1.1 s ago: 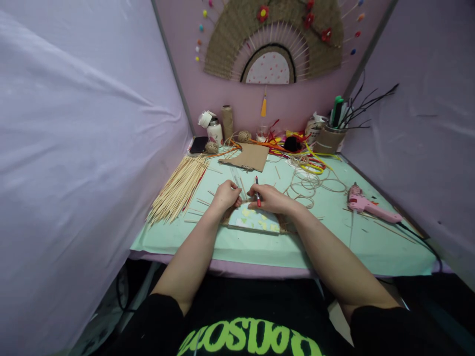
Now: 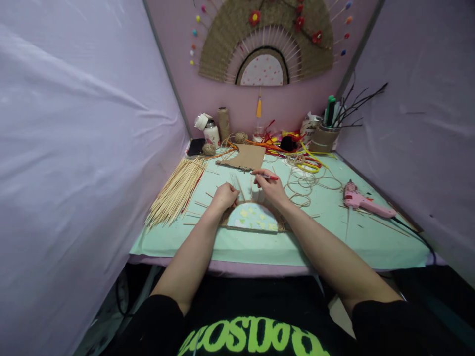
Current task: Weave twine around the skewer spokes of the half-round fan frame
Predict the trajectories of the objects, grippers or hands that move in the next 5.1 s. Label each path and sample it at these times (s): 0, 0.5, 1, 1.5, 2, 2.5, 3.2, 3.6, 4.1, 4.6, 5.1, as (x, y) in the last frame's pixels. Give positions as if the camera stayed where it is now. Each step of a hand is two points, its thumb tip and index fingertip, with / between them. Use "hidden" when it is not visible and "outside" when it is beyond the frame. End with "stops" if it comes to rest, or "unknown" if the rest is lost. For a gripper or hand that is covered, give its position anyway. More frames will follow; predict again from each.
red pen: (266, 176) (258, 181) (257, 183) (256, 183) (256, 183) (256, 184) (256, 183) (257, 184) (258, 183) (250, 196) (252, 197)
clear plastic ruler: (237, 187) (237, 187) (237, 187) (237, 187) (237, 187) (237, 187) (237, 187) (237, 187) (236, 187) (227, 185) (228, 182)
left hand: (239, 193)/(238, 197) (239, 193)/(238, 200) (239, 193)/(239, 198) (240, 193)/(239, 199) (239, 193)/(239, 198) (239, 192)/(239, 198) (240, 192)/(239, 200) (240, 192)/(238, 200) (240, 192)/(238, 198) (227, 180)/(226, 181) (230, 187)/(230, 187)
right hand: (256, 174)/(251, 175) (251, 181)/(253, 185) (250, 182)/(252, 188) (250, 182)/(251, 188) (251, 182)/(252, 188) (251, 183)/(252, 189) (251, 182)/(252, 189) (251, 182)/(252, 188) (251, 181)/(251, 186) (247, 221)/(240, 193) (244, 220)/(243, 189)

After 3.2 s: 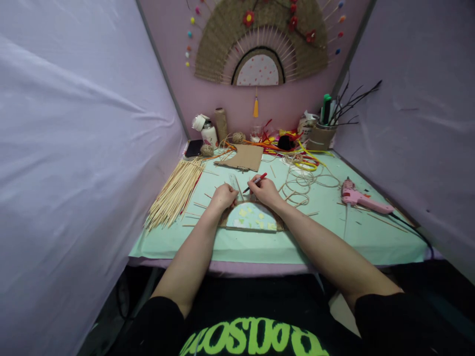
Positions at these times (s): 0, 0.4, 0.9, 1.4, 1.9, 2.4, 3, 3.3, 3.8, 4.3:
red pen: (255, 183) (255, 183) (256, 182) (249, 195) (250, 197) (250, 196) (259, 174) (250, 162) (250, 177) (249, 179)
clear plastic ruler: (235, 187) (236, 187) (235, 187) (225, 186) (227, 182) (228, 185) stops
left hand: (238, 192)/(238, 200) (239, 193)/(237, 200) (238, 193)/(237, 198) (226, 181)/(224, 181) (229, 188)/(228, 187) (231, 191)/(230, 189) (232, 193)/(231, 194) stops
right hand: (249, 182)/(251, 189) (249, 182)/(250, 188) (249, 181)/(249, 186) (246, 220)/(239, 194) (243, 220)/(242, 189) (243, 221)/(242, 190) (252, 199)/(249, 164) (241, 167)/(240, 167) (245, 177)/(243, 182) (245, 178)/(242, 184)

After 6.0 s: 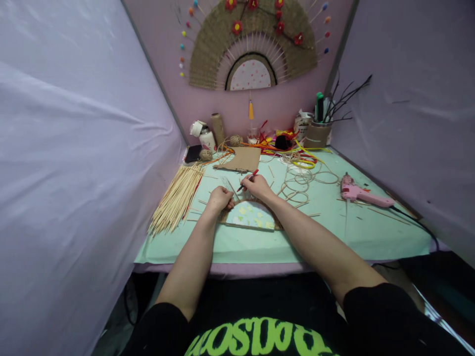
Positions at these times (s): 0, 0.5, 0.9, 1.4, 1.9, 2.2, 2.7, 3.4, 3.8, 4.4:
red pen: (247, 181) (248, 180) (247, 181) (247, 181) (247, 182) (247, 182) (247, 183) (247, 183) (249, 180) (246, 191)
left hand: (232, 194)/(231, 195) (233, 195)/(233, 199) (233, 194)/(233, 198) (233, 194)/(234, 198) (232, 195)/(233, 198) (233, 195)/(234, 199) (233, 194)/(233, 199) (233, 194)/(233, 198) (231, 190)/(230, 191) (221, 182)/(218, 182)
right hand: (244, 181)/(241, 186) (243, 180)/(241, 186) (244, 181)/(241, 186) (244, 181)/(241, 187) (244, 181)/(240, 187) (244, 181)/(240, 188) (244, 182)/(241, 188) (243, 181)/(240, 188) (245, 179)/(242, 186) (243, 215)/(238, 196)

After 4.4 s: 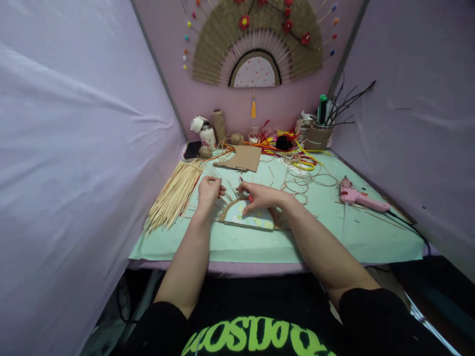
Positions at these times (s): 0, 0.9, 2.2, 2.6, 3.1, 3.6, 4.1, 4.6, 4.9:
red pen: (246, 190) (248, 191) (248, 192) (247, 192) (247, 192) (251, 187) (240, 170) (245, 179) (245, 180)
left hand: (221, 180)/(218, 180) (230, 192)/(228, 189) (229, 190)/(227, 188) (230, 190)/(228, 188) (229, 190)/(228, 187) (231, 192)/(229, 190) (231, 193)/(230, 194) stops
right hand: (243, 214)/(238, 194) (244, 223)/(243, 199) (244, 222)/(243, 199) (244, 222)/(243, 200) (244, 221)/(243, 200) (246, 213)/(243, 188) (235, 173)/(235, 179) (242, 177)/(242, 186) (243, 177)/(242, 187)

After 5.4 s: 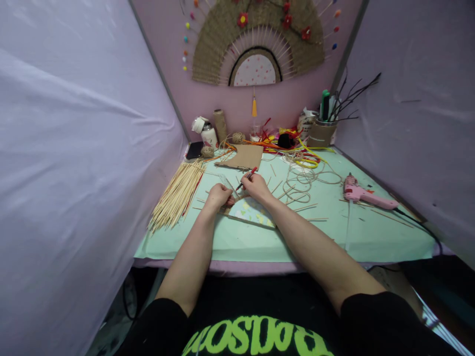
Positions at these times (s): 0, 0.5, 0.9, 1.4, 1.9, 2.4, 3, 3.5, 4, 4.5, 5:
red pen: (246, 179) (245, 180) (246, 180) (246, 180) (245, 181) (247, 177) (249, 190) (249, 192) (249, 191) (248, 179) (241, 179)
clear plastic ruler: (226, 185) (227, 186) (227, 186) (227, 186) (227, 186) (223, 184) (217, 185) stops
left hand: (233, 192)/(232, 194) (233, 192)/(232, 195) (233, 192)/(232, 194) (232, 191)/(232, 193) (233, 191)/(232, 194) (226, 185)/(224, 184) (225, 189)/(221, 190) unknown
right hand: (244, 178)/(243, 188) (243, 179)/(243, 188) (243, 179)/(242, 188) (243, 179)/(243, 188) (243, 179)/(242, 188) (244, 177)/(242, 186) (247, 212)/(243, 196) (245, 220)/(245, 200) (245, 220)/(245, 201) (245, 190)/(242, 181) (234, 176)/(232, 180)

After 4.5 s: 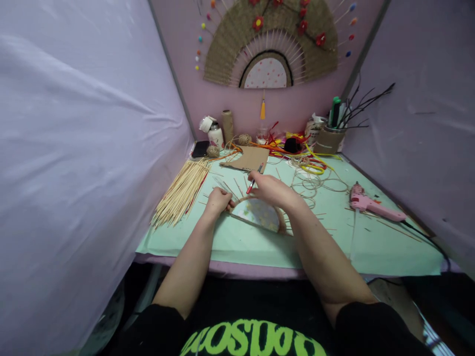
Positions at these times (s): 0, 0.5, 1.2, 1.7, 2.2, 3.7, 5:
right hand: (250, 192)/(248, 183) (240, 177)/(237, 181) (239, 176)/(237, 183) (241, 176)/(238, 182) (241, 176)/(238, 182) (240, 181)/(240, 192) (240, 182)/(240, 193)

